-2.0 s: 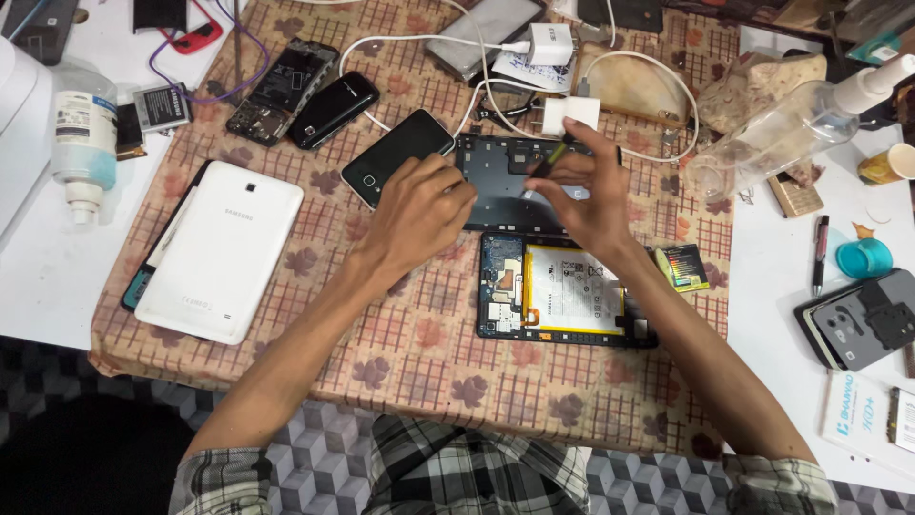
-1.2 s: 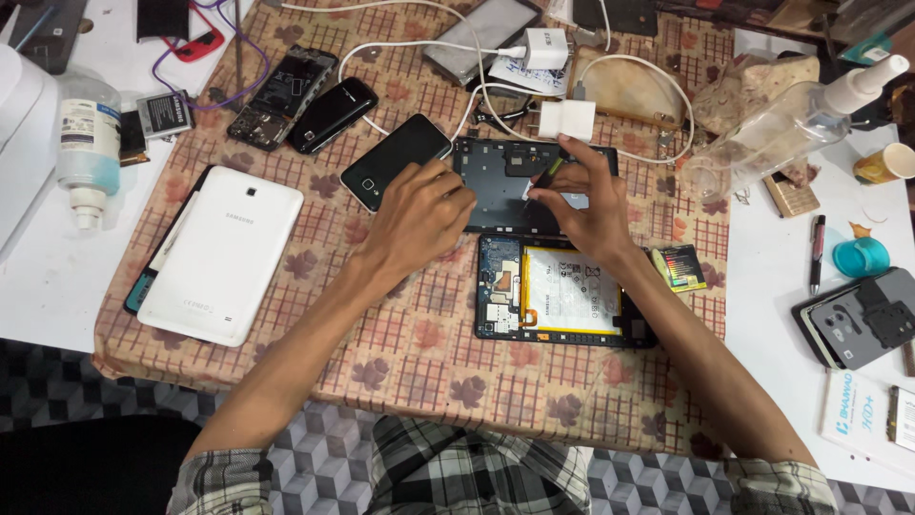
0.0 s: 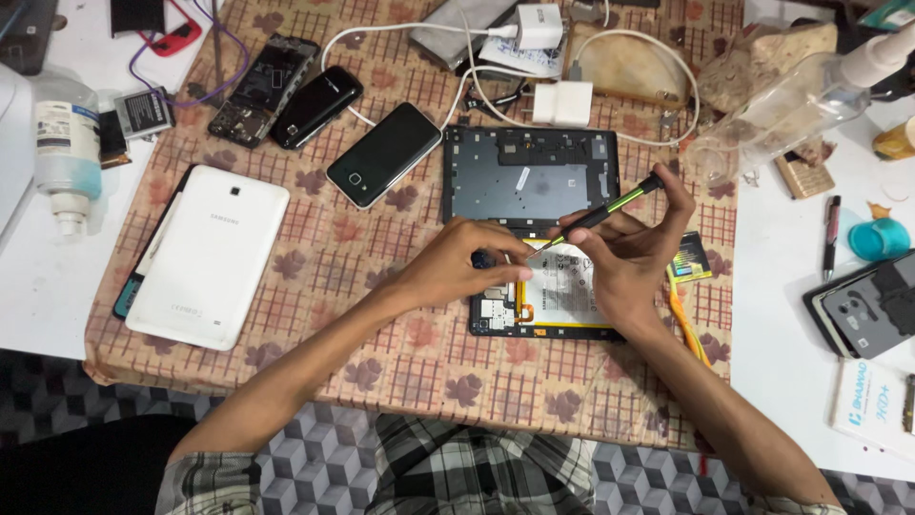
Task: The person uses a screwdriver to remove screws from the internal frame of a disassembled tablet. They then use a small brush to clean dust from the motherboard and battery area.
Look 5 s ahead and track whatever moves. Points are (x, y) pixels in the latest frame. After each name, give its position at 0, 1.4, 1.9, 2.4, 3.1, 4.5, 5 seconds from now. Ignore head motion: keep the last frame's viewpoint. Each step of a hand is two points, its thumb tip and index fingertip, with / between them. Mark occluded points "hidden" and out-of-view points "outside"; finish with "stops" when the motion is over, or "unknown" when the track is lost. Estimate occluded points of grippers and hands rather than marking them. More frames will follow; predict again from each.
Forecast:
black and green precision screwdriver: (596, 215) (591, 221) (591, 222) (591, 222) (587, 224) (554, 237) (554, 236)
left hand: (528, 282)/(530, 262) (523, 271)/(524, 262) (524, 270)/(525, 263) (524, 265)/(530, 244) (521, 268)/(522, 257) (496, 254)/(497, 246) (496, 256)/(497, 249)
right hand: (572, 231)/(649, 171) (564, 236)/(644, 182) (565, 236)/(643, 187) (566, 234)/(645, 183) (562, 237)/(640, 185) (538, 256)/(576, 200) (540, 255)/(580, 200)

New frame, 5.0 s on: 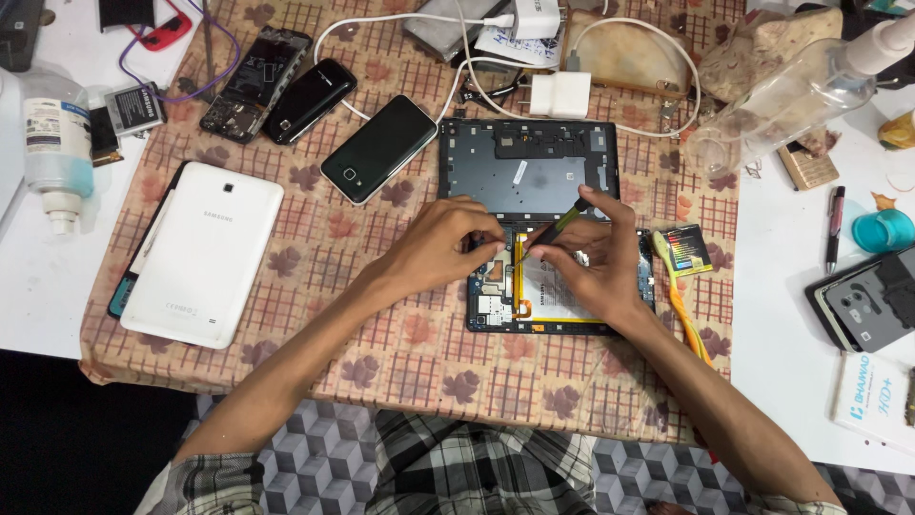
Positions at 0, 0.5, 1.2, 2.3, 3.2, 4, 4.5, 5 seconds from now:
black and green precision screwdriver: (555, 229) (568, 220) (583, 210) (585, 217) (587, 222) (586, 224) (612, 219) (548, 265)
left hand: (496, 249)/(497, 242) (496, 253)/(504, 246) (521, 270)/(521, 257) (521, 261)/(520, 252) (518, 261)/(520, 253) (522, 260)/(521, 252) (511, 298)/(532, 241) (480, 324)/(538, 276)
right hand: (541, 248)/(582, 192) (551, 237)/(609, 177) (562, 225)/(631, 164) (562, 227)/(639, 178) (564, 233)/(641, 188) (561, 237)/(637, 192) (586, 228)/(671, 177) (543, 286)/(571, 222)

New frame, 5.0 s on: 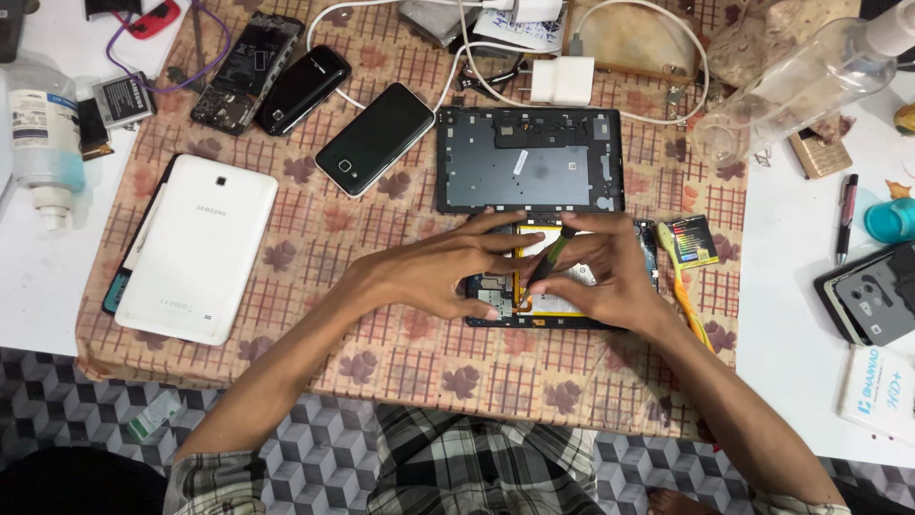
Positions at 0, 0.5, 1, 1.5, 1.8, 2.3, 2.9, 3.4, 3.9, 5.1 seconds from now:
black and green precision screwdriver: (546, 263) (534, 275) (530, 281) (520, 305) (519, 306) (516, 313) (516, 311) (516, 313) (510, 324) (518, 325)
left hand: (478, 323)/(536, 275) (494, 310)/(540, 254) (496, 320)/(538, 254) (497, 321)/(535, 248) (500, 319)/(534, 248) (502, 323)/(533, 249) (504, 322)/(534, 250) (499, 323)/(534, 249) (495, 325)/(528, 251) (494, 324)/(525, 258)
right hand: (541, 285)/(569, 220) (527, 304)/(541, 240) (526, 309)/(530, 244) (514, 331)/(516, 287) (529, 320)/(533, 290) (523, 333)/(519, 302) (521, 328)/(522, 292) (510, 336)/(518, 298) (498, 346)/(504, 328) (524, 331)/(526, 325)

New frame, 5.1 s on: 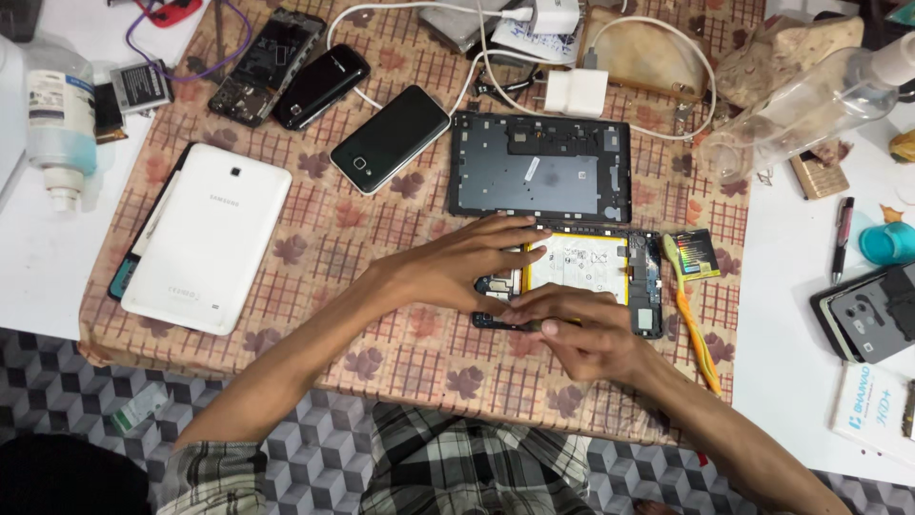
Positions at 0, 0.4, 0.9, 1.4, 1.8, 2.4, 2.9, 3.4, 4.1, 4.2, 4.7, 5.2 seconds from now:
right hand: (534, 333)/(541, 325) (514, 349)/(525, 320) (512, 351)/(531, 336) (527, 340)/(533, 332) (521, 339)/(542, 320) (530, 330)/(551, 319) (507, 349)/(548, 319) (526, 340)/(550, 311) (514, 343)/(549, 317) (523, 347)/(544, 318) (532, 336)/(538, 326) (513, 346)/(520, 326)

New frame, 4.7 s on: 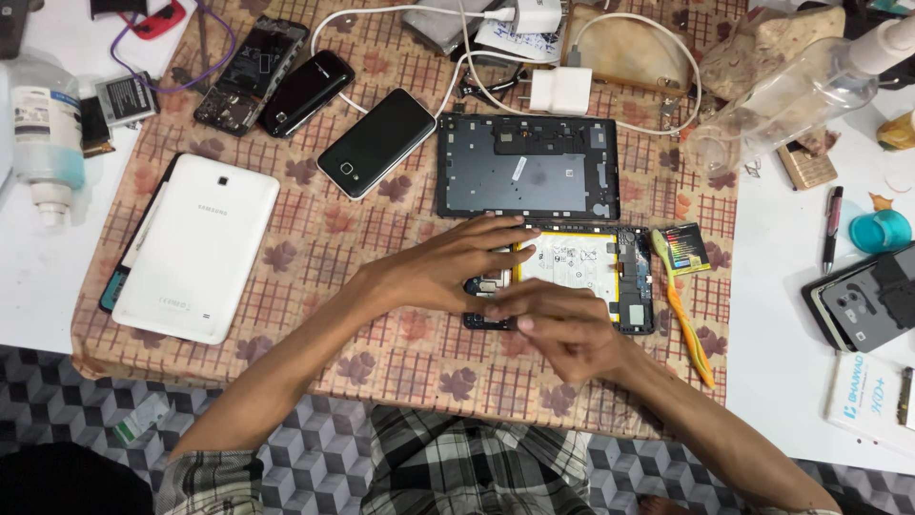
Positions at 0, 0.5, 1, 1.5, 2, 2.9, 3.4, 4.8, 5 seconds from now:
black and green precision screwdriver: (515, 323) (513, 325) (525, 314) (521, 320) (522, 319) (527, 314) (520, 317) (539, 297) (573, 263)
left hand: (494, 325)/(533, 255) (497, 326)/(528, 256) (491, 322)/(531, 258) (490, 322)/(530, 257) (495, 325)/(529, 257) (493, 323)/(530, 254) (496, 323)/(532, 252) (496, 295)/(531, 249) (499, 248)/(509, 221)
right hand: (523, 335)/(526, 325) (504, 346)/(508, 325) (513, 330)/(542, 297) (504, 350)/(530, 309) (509, 351)/(534, 317) (508, 338)/(544, 299) (514, 334)/(536, 308) (527, 310)/(543, 270) (557, 279)/(622, 234)

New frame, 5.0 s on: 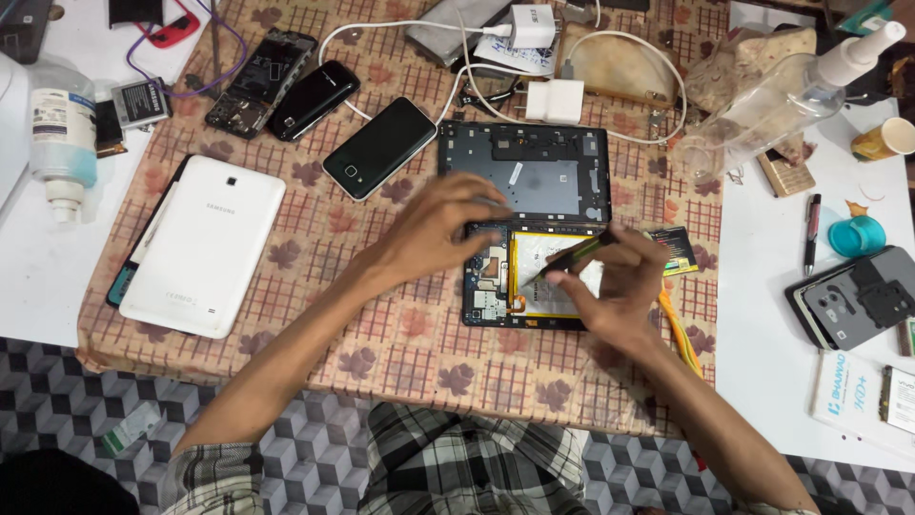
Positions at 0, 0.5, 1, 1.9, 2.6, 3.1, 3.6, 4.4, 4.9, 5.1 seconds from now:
black and green precision screwdriver: (568, 259) (578, 177) (545, 171) (507, 150) (546, 166) (568, 182) (568, 189) stops
left hand: (496, 246)/(505, 220) (461, 193)/(457, 188) (455, 183)/(451, 175) (452, 180)/(449, 173) (477, 211)/(478, 193) (505, 245)/(510, 222) (508, 251)/(509, 231) (503, 243)/(500, 238) stops
right hand: (552, 275)/(614, 230) (562, 194)/(614, 131) (535, 184)/(568, 132) (499, 168)/(528, 111) (533, 177)/(596, 120) (553, 196)/(619, 144) (552, 202)/(618, 148) (549, 204)/(615, 156) stops

